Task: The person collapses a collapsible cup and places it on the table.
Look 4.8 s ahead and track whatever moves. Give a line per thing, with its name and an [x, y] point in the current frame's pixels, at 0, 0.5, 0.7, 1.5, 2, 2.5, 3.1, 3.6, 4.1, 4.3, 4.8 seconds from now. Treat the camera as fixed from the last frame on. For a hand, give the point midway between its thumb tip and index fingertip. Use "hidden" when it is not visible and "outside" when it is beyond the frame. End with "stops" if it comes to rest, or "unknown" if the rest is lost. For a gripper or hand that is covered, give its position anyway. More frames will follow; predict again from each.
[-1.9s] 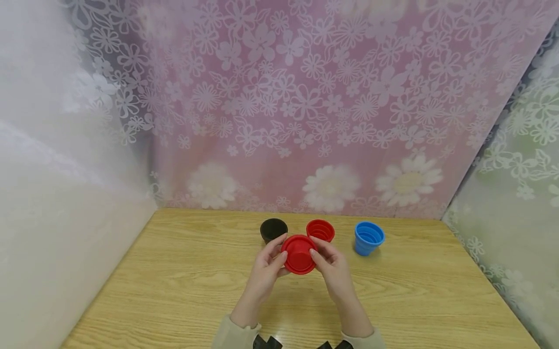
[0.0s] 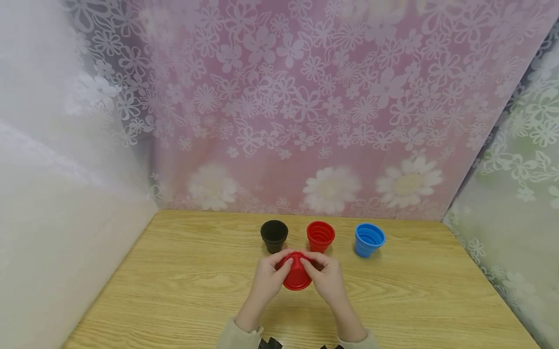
red collapsible cup: [297, 270] [296, 270] [295, 269] [297, 267] [305, 259] [299, 253] stops
left hand: [301, 255] [300, 254] [298, 252] [299, 250] [297, 255] [291, 251] stops
right hand: [306, 255] [306, 255] [304, 257] [309, 252] [319, 246] [319, 251] [320, 252] [319, 251] [320, 247] stops

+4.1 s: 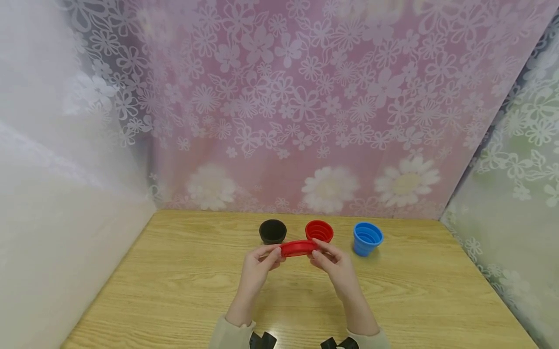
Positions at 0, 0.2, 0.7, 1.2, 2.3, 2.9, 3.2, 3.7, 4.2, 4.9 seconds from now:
red collapsible cup: [298, 248] [298, 249] [298, 250] [291, 250] [237, 244] [234, 242] stops
left hand: [288, 248] [287, 247] [288, 248] [283, 248] [231, 244] [229, 241] [225, 242] [227, 243] [228, 243] [251, 244]
right hand: [318, 246] [320, 245] [319, 246] [313, 245] [256, 245] [253, 243] [250, 244] [250, 246] [251, 247] [275, 252]

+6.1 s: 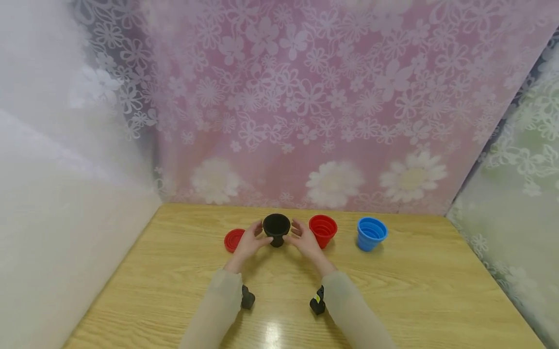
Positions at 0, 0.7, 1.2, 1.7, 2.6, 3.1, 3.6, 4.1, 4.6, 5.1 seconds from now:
black collapsible cup: [277, 229] [277, 230] [284, 239] [292, 245] [298, 254] [297, 249] [300, 251] [297, 253] [297, 250] [299, 245]
left hand: [274, 228] [277, 228] [281, 237] [287, 238] [291, 240] [293, 237] [299, 235] stops
right hand: [294, 226] [291, 227] [299, 235] [310, 237] stops

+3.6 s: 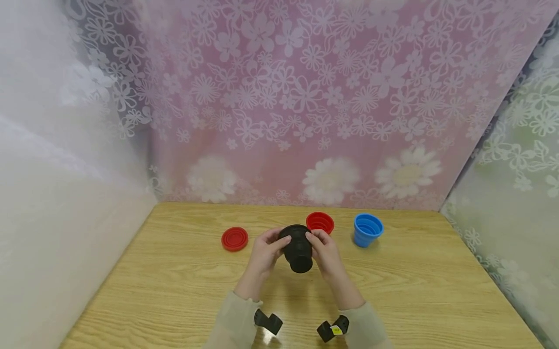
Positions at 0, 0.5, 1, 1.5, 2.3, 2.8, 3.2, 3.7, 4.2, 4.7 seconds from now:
black collapsible cup: [297, 248] [294, 250] [294, 247] [296, 243] [294, 238] [295, 238] [296, 238] [298, 244] [299, 244] [293, 234]
left hand: [296, 232] [294, 233] [294, 232] [294, 230] [289, 229] [291, 229] [290, 231] [292, 239] [292, 231] [287, 227]

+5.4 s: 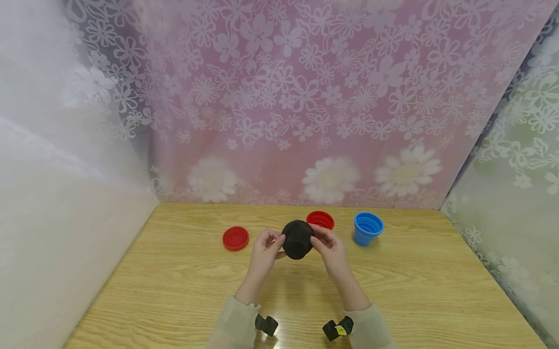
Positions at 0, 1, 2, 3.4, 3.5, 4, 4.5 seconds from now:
black collapsible cup: [297, 239] [301, 251] [300, 256] [298, 251] stops
left hand: [290, 237] [297, 235] stops

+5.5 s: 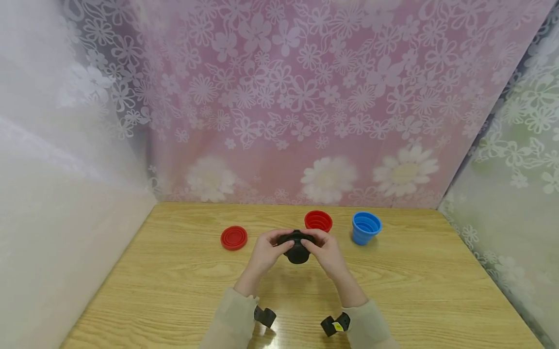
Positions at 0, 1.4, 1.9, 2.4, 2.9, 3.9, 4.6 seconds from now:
black collapsible cup: [297, 246] [296, 240] [300, 237] [300, 238] [289, 228] [298, 237] [294, 231]
left hand: [299, 236] [295, 228] [299, 230] [297, 230] [287, 223] [290, 233] [288, 225]
right hand: [307, 235] [310, 231] [314, 227] [314, 226] [309, 231] [318, 226] [314, 228]

